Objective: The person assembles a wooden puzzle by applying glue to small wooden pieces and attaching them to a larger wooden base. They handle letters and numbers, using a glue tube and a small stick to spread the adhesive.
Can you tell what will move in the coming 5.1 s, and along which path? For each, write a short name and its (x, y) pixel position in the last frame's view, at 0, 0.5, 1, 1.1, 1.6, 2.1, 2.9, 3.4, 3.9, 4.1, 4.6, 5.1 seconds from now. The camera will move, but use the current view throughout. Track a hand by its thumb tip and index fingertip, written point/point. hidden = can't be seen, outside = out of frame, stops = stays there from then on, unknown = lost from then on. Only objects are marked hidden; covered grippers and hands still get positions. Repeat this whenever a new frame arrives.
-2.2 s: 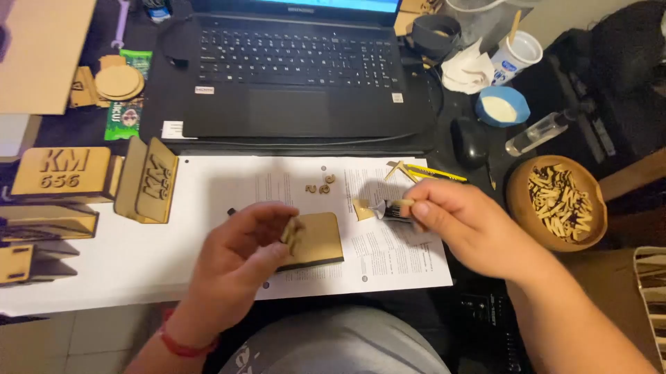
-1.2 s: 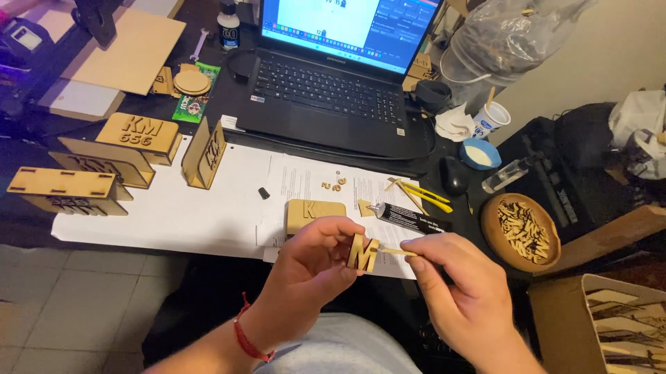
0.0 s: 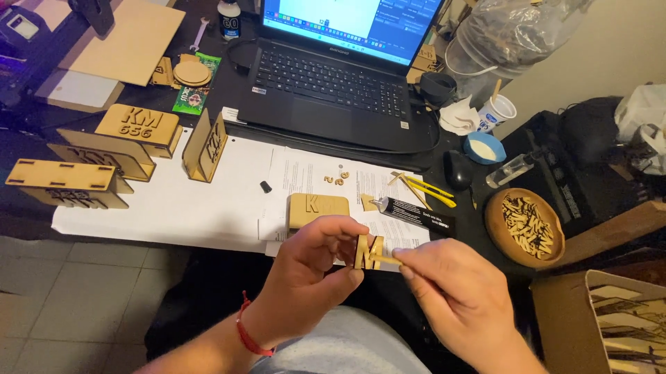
wooden letter M: (368, 252) (369, 254) (370, 258) (370, 257) (370, 259) (369, 260) (370, 262) (371, 268) (371, 268) (371, 268) (371, 265) (369, 272)
thin wooden glue stick: (388, 260) (392, 264) (397, 258) (395, 271) (393, 276) (398, 273) (395, 280) (396, 272) (396, 267) (403, 262) (404, 263) (421, 274)
left hand: (362, 269)/(366, 234) (362, 269)/(365, 237) (367, 274)/(368, 239) (364, 275)/(368, 239) (362, 275)/(367, 239) (363, 276)/(367, 240) (365, 279)/(368, 241) (364, 283)/(370, 248) (365, 284)/(368, 249) (365, 285)/(369, 249) (364, 281)/(368, 245) (363, 278)/(379, 251)
right hand: (408, 271)/(396, 257) (409, 273)/(400, 259) (415, 264)/(405, 254) (413, 277)/(403, 261) (412, 278)/(400, 266) (419, 280)/(406, 266) (415, 284)/(404, 280) (413, 277)/(402, 268) (412, 273)/(402, 265) (423, 271)/(410, 262) (423, 268)/(408, 260) (427, 269)/(412, 270)

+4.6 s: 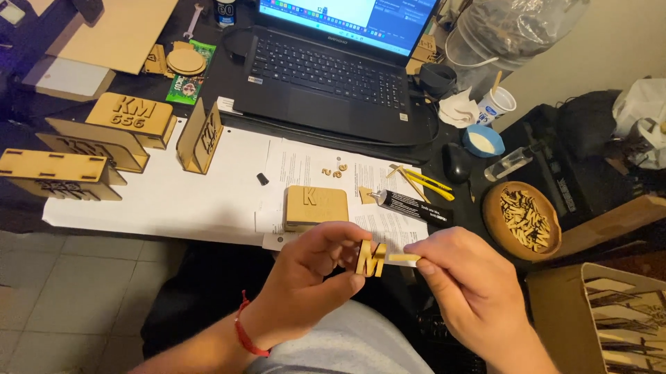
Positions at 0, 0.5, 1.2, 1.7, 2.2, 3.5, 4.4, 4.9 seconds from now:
wooden letter M: (370, 259) (369, 266) (379, 281) (386, 263) (380, 267) (382, 265) (318, 246) (306, 250)
thin wooden glue stick: (405, 257) (422, 269) (402, 313) (401, 306) (387, 307) (408, 257) (405, 179) (379, 180)
left hand: (364, 275)/(368, 239) (363, 272)/(378, 245) (365, 278)/(391, 270) (365, 282)/(369, 245) (374, 290)/(371, 250) (374, 285)/(369, 248) (311, 266)/(309, 232) (298, 269)/(296, 236)
right hand: (424, 262)/(408, 254) (428, 264)/(413, 264) (405, 316)/(384, 310) (408, 300)/(389, 294) (394, 303)/(380, 292) (427, 263)/(413, 258) (421, 184)/(408, 172) (394, 170)/(383, 177)

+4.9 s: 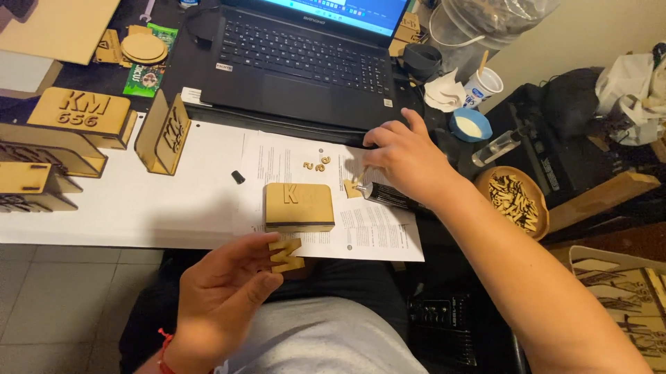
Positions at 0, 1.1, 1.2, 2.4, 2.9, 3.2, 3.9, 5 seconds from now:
wooden letter M: (286, 255) (280, 255) (280, 254) (280, 255) (281, 254) (284, 255) (284, 255) (337, 251)
thin wooden glue stick: (364, 171) (362, 179) (363, 179) (359, 177) (363, 179) (364, 178) (374, 175) (367, 242)
left hand: (278, 277)/(274, 240) (272, 273)/(268, 239) (273, 273)/(269, 238) (272, 274)/(270, 240) (273, 274)/(270, 239) (276, 272)/(274, 240) (276, 274)/(273, 239) (327, 273)/(330, 231)
right hand: (380, 160)/(368, 167) (375, 171)/(387, 185) (376, 170)/(388, 186) (364, 170)/(363, 173) (377, 176)/(371, 177) (381, 176)/(376, 179) (388, 172)/(389, 190) (392, 240)/(370, 231)

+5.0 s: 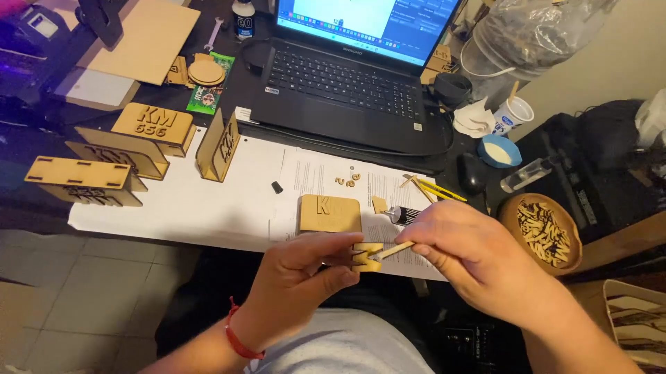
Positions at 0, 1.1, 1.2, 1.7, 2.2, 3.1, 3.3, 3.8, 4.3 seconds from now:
wooden letter M: (365, 257) (366, 257) (368, 257) (368, 256) (366, 257) (369, 265) (370, 269) (374, 278) (375, 279)
left hand: (355, 277)/(360, 239) (361, 278)/(362, 240) (361, 279)/(363, 240) (361, 278)/(363, 238) (359, 279)/(360, 240) (357, 280)/(368, 242) (362, 282)/(375, 248) (363, 287)/(379, 257) (365, 287)/(382, 256)

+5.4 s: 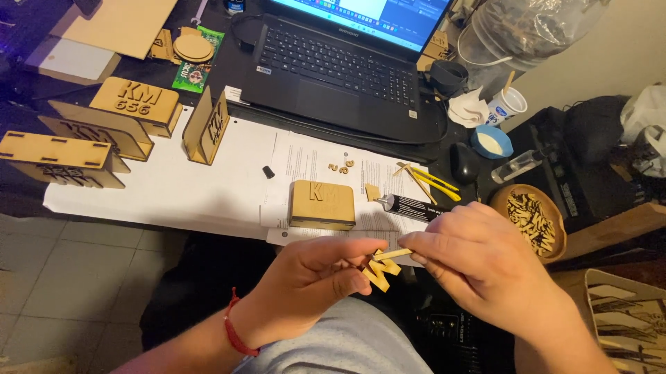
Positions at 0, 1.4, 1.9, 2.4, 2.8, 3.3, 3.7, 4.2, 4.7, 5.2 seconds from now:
wooden letter M: (379, 269) (378, 269) (379, 272) (378, 270) (377, 272) (377, 267) (368, 249) stops
thin wooden glue stick: (394, 253) (407, 254) (397, 253) (405, 257) (408, 265) (415, 264) (400, 261) (390, 259) (386, 267) (384, 262)
left hand: (365, 277)/(381, 248) (363, 274)/(383, 247) (364, 280)/(383, 250) (363, 277)/(381, 248) (362, 280)/(381, 249) (366, 287)/(377, 247) (367, 277)/(357, 240) stops
right hand: (423, 256)/(403, 242) (433, 256)/(420, 241) (426, 264)/(411, 241) (433, 264)/(419, 246) (438, 261)/(415, 248) (441, 259)/(425, 247) (411, 280)/(411, 261) (402, 276)/(402, 259) (402, 283)/(399, 262) (400, 277)/(399, 258)

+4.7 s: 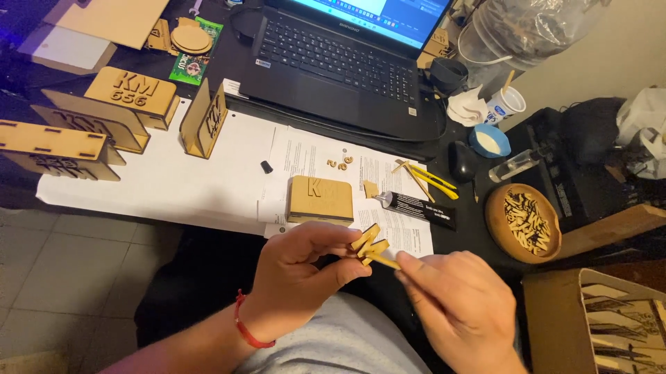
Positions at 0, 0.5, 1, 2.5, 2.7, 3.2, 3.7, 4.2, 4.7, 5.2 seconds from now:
wooden letter M: (368, 244) (369, 245) (371, 245) (365, 247) (365, 247) (362, 243) (307, 168) hidden hidden hidden
thin wooden glue stick: (386, 262) (384, 257) (387, 260) (389, 260) (385, 268) (391, 257) (406, 262) (401, 258) (398, 261) (396, 263)
left hand: (366, 268)/(356, 239) (367, 269)/(360, 236) (368, 270)/(360, 238) (361, 274)/(353, 241) (360, 272)/(353, 242) (357, 268)/(349, 235) (300, 186)/(300, 159) (317, 169)/(323, 189) (321, 177)/(322, 199) (318, 176)/(322, 196)
right hand: (401, 278)/(399, 258) (400, 272)/(399, 253) (407, 275)/(402, 253) (400, 278)/(389, 262) (397, 285)/(387, 265) (401, 273)/(394, 256) (414, 279)/(409, 266) (407, 271)/(402, 256) (406, 274)/(399, 261) (403, 276)/(398, 260)

